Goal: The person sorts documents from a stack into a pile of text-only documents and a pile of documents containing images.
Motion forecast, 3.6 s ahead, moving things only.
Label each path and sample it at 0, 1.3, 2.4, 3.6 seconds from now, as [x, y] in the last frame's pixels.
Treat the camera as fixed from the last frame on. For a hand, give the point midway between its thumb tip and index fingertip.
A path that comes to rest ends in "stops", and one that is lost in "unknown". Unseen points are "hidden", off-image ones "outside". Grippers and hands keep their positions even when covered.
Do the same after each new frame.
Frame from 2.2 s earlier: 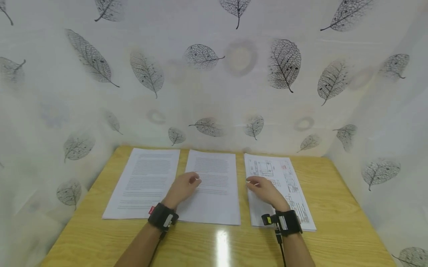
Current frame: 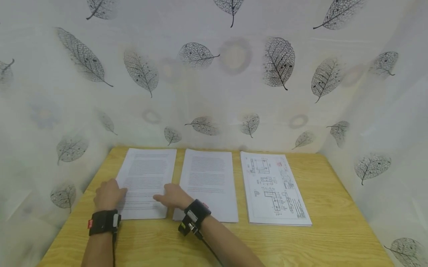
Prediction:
stack of white text documents: [142, 182] [142, 169] [166, 171] [207, 184]
left hand: [118, 193] [108, 172] [139, 168] [184, 178]
right hand: [158, 195] [161, 186] [188, 182] [227, 187]

